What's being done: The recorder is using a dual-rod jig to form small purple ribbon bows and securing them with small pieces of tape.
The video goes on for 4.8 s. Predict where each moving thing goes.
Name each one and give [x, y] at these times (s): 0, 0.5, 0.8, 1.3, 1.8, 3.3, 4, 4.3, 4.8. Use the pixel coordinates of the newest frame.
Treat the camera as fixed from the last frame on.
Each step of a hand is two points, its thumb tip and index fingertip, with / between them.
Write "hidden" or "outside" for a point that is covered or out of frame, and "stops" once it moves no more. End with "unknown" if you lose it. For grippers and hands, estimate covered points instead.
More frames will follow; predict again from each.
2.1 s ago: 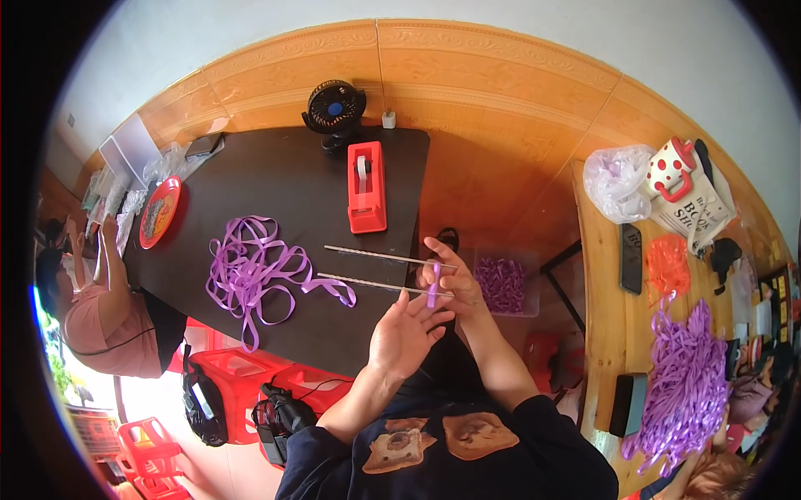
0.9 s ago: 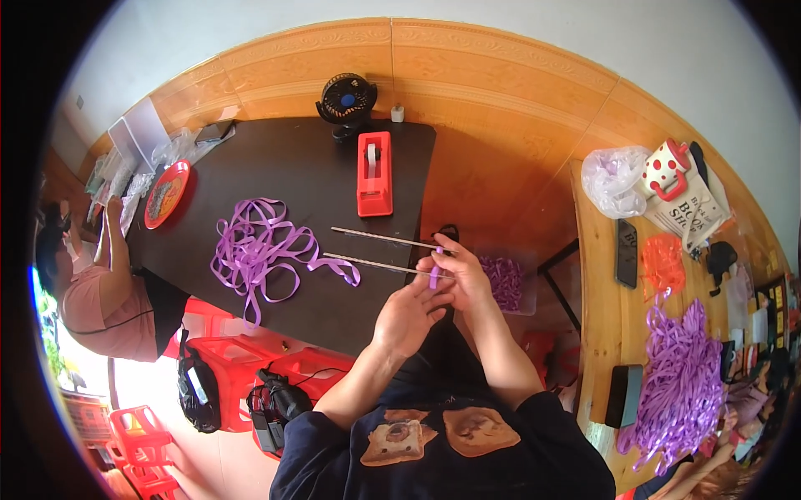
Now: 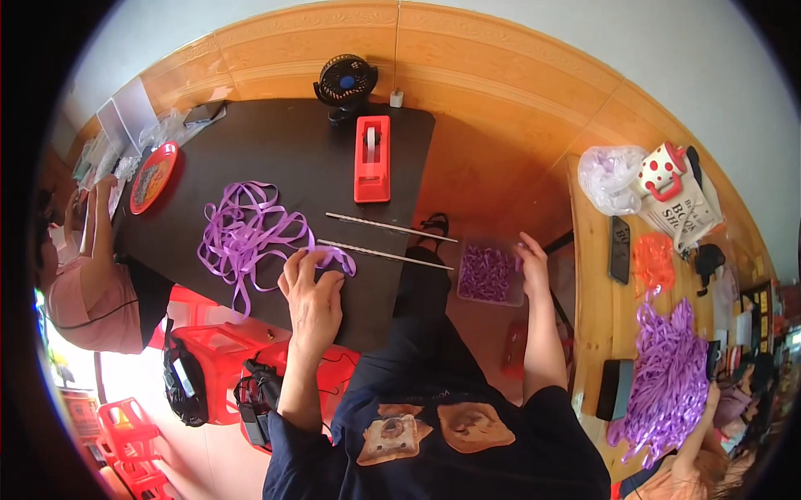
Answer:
purple ribbon strip: [333, 255] [362, 284] [369, 316] [479, 289] [456, 321] [443, 251] [437, 292] stops
left hand: [337, 286]/[337, 279] [387, 318]/[391, 312] [432, 363]/[436, 355] [309, 280]/[300, 262] [444, 326]/[446, 292] [439, 270]/[447, 266] [430, 344]/[440, 343] [423, 343]/[435, 344] [410, 332]/[422, 334]
right hand: [519, 247]/[520, 236] [437, 313]/[429, 296] [442, 333]/[433, 325] [595, 300]/[599, 290] [470, 317]/[454, 303] [442, 232]/[444, 225] [429, 333]/[429, 330] [432, 344]/[433, 350] [434, 341]/[434, 344]

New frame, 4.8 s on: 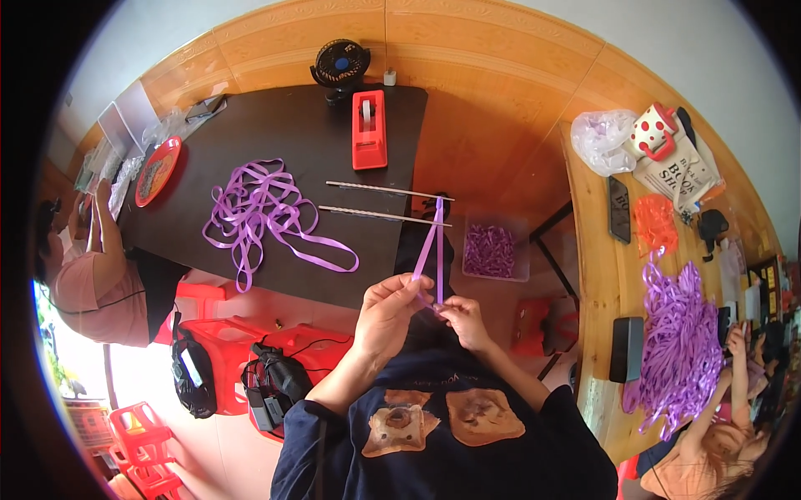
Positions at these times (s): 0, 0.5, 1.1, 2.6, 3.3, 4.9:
purple ribbon strip: [433, 256] [430, 259] [433, 273] [433, 273] [433, 255] [432, 240]
left hand: [410, 285]/[421, 286] [429, 323]/[413, 270] [420, 346]/[422, 329] [437, 230]/[436, 226] [436, 233]/[445, 234] [440, 186]/[437, 182]
right hand: [438, 308]/[438, 311] [426, 327]/[430, 330] [423, 352]/[425, 350] [428, 352]/[434, 349] [425, 347]/[434, 345] [428, 252]/[431, 244]

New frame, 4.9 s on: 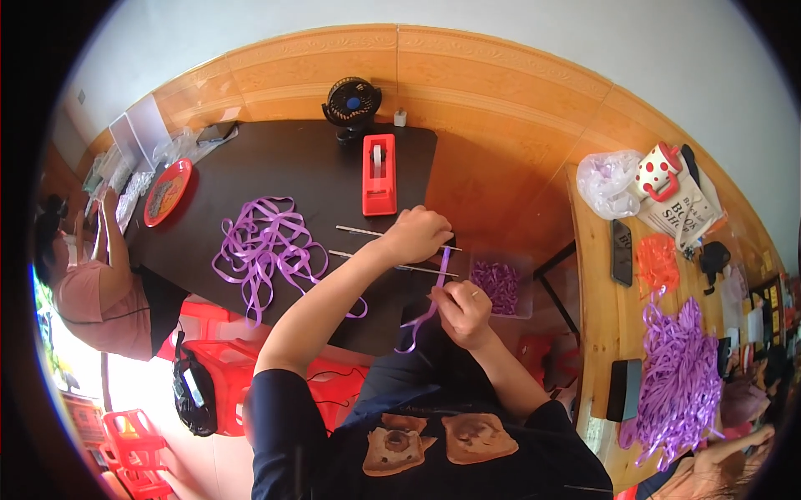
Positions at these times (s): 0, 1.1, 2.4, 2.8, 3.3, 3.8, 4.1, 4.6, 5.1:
purple ribbon strip: [439, 287] [433, 287] [441, 267] [438, 267] [441, 276] [436, 293] [436, 288] stops
left hand: [448, 234]/[445, 230] [445, 238]/[442, 234] [445, 258]/[452, 257] [441, 265]/[450, 263] [443, 266]/[451, 265] [438, 309]/[443, 303] [431, 328]/[432, 324] [428, 333]/[429, 332] [428, 343]/[425, 341]
right hand: [435, 299]/[438, 292] [433, 303]/[432, 294] [444, 263]/[443, 265] [457, 307]/[462, 295] [441, 327]/[447, 325] [428, 365]/[423, 352] [425, 367]/[419, 344] [442, 321]/[435, 307] [434, 321]/[428, 312]

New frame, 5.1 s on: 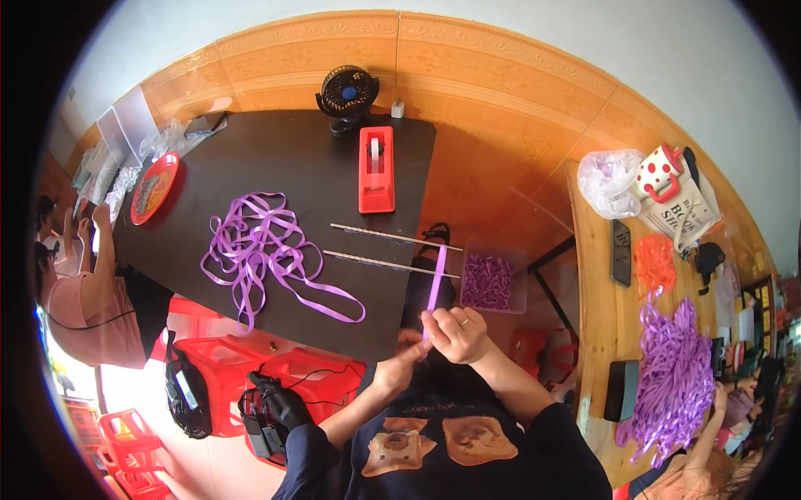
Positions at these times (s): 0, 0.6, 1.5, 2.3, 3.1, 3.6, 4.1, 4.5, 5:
purple ribbon strip: [437, 282] [450, 241] [436, 262] [435, 262] [439, 264] stops
small piece of clear tape: hidden hidden hidden hidden hidden hidden hidden [378, 170] [377, 191]
left hand: [426, 344]/[424, 342] [447, 307]/[445, 289] [438, 261]/[445, 258] [435, 278]/[443, 273] [423, 274]/[438, 279] [420, 274]/[439, 280] [415, 265]/[444, 276] [415, 263]/[447, 274] [418, 268]/[445, 269]
right hand: [433, 323]/[428, 314] [450, 223]/[460, 229] [464, 259]/[464, 254] [435, 299]/[438, 286] [429, 299]/[435, 285] [432, 298]/[437, 285] [433, 206]/[433, 205] [376, 170]/[380, 183] [379, 192]/[384, 202]

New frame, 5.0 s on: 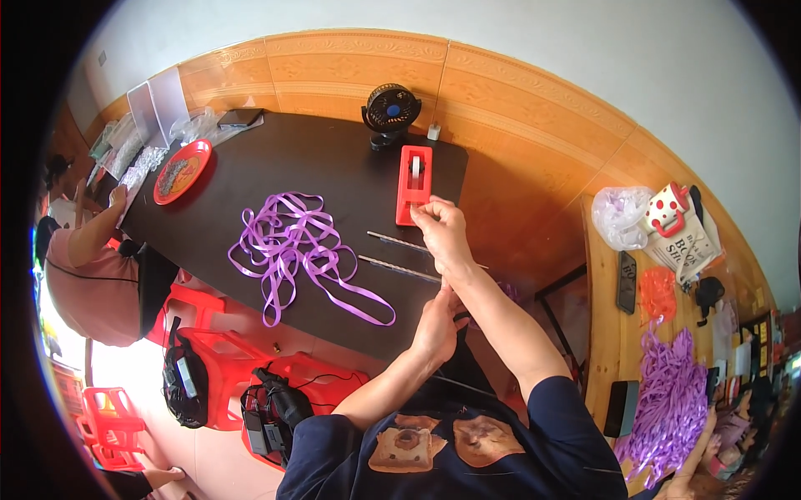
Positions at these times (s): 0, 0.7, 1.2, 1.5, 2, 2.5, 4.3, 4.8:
small piece of clear tape: [413, 207] [471, 259] [468, 273] [467, 275] hidden hidden hidden hidden
right hand: [414, 209]/[418, 219] [478, 263]/[481, 270] [471, 277]/[474, 282] [471, 278]/[475, 283] [460, 279]/[474, 282] [461, 277]/[480, 281] [489, 261]/[458, 250] [482, 280]/[470, 258]

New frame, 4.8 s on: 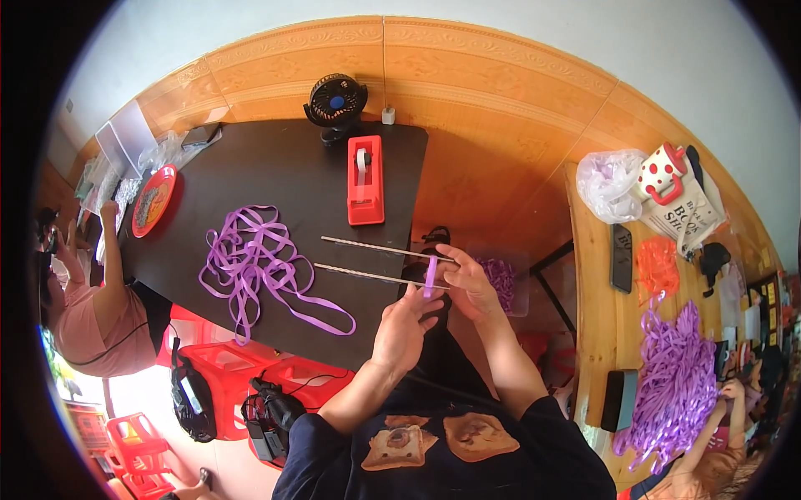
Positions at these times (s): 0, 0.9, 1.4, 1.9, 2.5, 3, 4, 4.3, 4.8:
left hand: [409, 288]/[434, 289] [410, 289]/[435, 291] [412, 288]/[437, 291] [412, 289]/[435, 291] [407, 290]/[428, 289] [407, 288]/[431, 289] [408, 290]/[434, 292] [409, 287]/[433, 286] [427, 298]/[442, 289]
right hand: [450, 273]/[439, 248] [427, 268]/[424, 244] [438, 268]/[443, 238] [436, 270]/[438, 238] [473, 247]/[423, 238] [455, 263]/[438, 242] [430, 264]/[423, 254] [454, 260]/[448, 246] [435, 256]/[433, 242]

